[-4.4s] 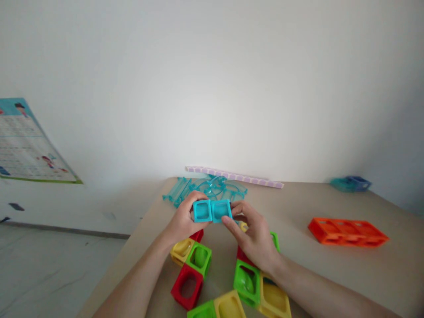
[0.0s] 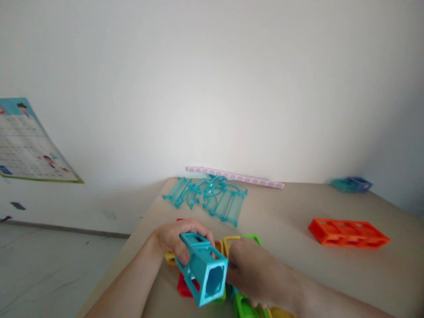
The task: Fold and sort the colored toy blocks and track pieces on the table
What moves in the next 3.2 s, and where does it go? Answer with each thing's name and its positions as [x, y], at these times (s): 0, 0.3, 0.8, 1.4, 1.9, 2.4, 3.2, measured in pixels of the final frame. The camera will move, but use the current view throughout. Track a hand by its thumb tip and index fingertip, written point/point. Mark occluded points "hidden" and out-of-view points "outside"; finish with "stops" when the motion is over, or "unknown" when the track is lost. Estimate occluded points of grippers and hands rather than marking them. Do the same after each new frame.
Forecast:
light blue two-cube block: [201, 267] [201, 267] [201, 267] [209, 235] [207, 208] [208, 209] [209, 215]
light blue cube block: hidden [233, 290] [245, 280] [244, 242] [234, 211] [238, 212] [240, 215]
left hand: [186, 266]/[212, 254] [185, 266]/[211, 254] [184, 265]/[212, 252] [209, 230]/[221, 222] [212, 216]/[206, 191] [213, 222]/[207, 199] [212, 223]/[211, 203]

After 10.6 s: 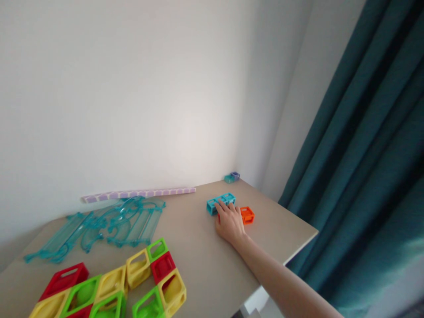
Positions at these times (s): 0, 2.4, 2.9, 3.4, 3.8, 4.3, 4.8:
red cube block: [66, 280] [66, 280] [66, 280] [66, 280] [66, 280] [72, 280] [76, 277]
right hand: [219, 216]/[215, 205] [170, 220]/[163, 218] [172, 220]/[166, 221] [172, 218]/[169, 224] [168, 219]/[165, 224] [152, 250]/[146, 250] [156, 243]/[154, 248]

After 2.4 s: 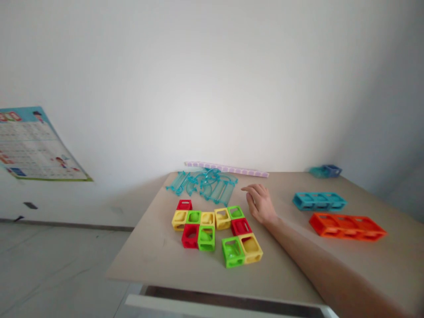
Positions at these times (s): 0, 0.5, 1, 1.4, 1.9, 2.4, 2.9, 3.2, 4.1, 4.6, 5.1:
red cube block: [184, 207] [184, 207] [184, 207] [184, 207] [186, 207] [187, 206] [189, 204] [190, 201] [191, 201] [191, 193] [191, 193]
red cube block: [191, 235] [191, 235] [191, 235] [191, 235] [191, 235] [191, 235] [197, 233] [195, 234] [208, 195] [208, 195] [206, 192]
right hand: [248, 194]/[241, 190] [248, 194]/[242, 194] [248, 193]/[244, 198] [245, 193]/[241, 196] [233, 211]/[228, 209] [235, 207]/[233, 211] [197, 246]/[202, 231] [194, 244]/[202, 241] [211, 187]/[210, 197] [206, 191]/[206, 191] [206, 193]/[209, 181]

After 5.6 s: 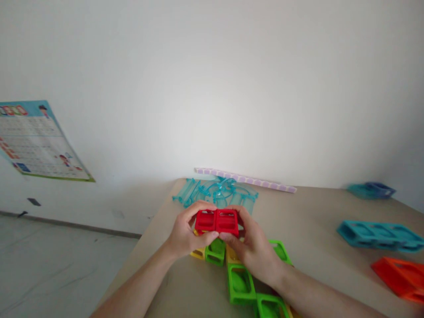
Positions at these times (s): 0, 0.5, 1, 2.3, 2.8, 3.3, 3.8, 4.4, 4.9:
red cube block: [206, 221] [196, 214] [192, 225] [209, 238] [213, 232] [223, 239] [224, 238] [227, 239] [234, 265]
red cube block: [227, 222] [216, 210] [200, 226] [230, 247] [235, 240] [248, 252] [249, 251] [251, 240] [259, 256]
red cube block: [288, 276] [288, 276] [288, 282] [282, 279] [285, 263] [283, 272] [296, 269] [281, 242] [286, 248]
left hand: [216, 233]/[215, 211] [196, 207]/[203, 201] [186, 215]/[201, 207] [219, 235]/[226, 226] [222, 229]/[226, 221] [229, 257]/[227, 217] [230, 253]/[228, 214] [228, 251]/[228, 222] [241, 269]/[255, 250]
right hand: [222, 231]/[224, 214] [233, 219]/[234, 197] [290, 272]/[303, 263] [291, 279]/[299, 286] [295, 267]/[300, 281] [292, 275]/[286, 282] [281, 241]/[301, 274] [289, 245]/[258, 237] [274, 270]/[259, 239]

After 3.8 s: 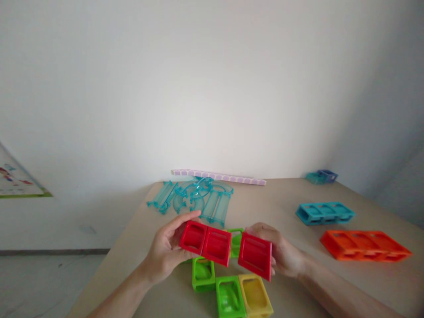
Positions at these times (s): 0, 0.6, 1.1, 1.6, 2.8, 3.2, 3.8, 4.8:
red cube block: [193, 237] [196, 237] [202, 262] [204, 264] [198, 257] [237, 207] hidden [292, 207]
red cube block: [217, 246] [219, 234] [225, 248] [227, 251] [220, 242] [257, 205] hidden [309, 207]
red cube block: [255, 254] [241, 232] [245, 237] [247, 238] [242, 231] [278, 205] hidden [327, 206]
left hand: [198, 251]/[198, 213] [199, 249]/[197, 221] [210, 264]/[219, 244] [210, 265]/[219, 251] [207, 258]/[211, 234] [205, 259]/[203, 225] [190, 243]/[198, 221] [190, 241]/[195, 219]
right hand: [246, 231]/[263, 257] [249, 233]/[227, 230] [237, 259]/[228, 233] [240, 262]/[230, 235] [237, 264]/[237, 212] [270, 213]/[261, 196] unknown

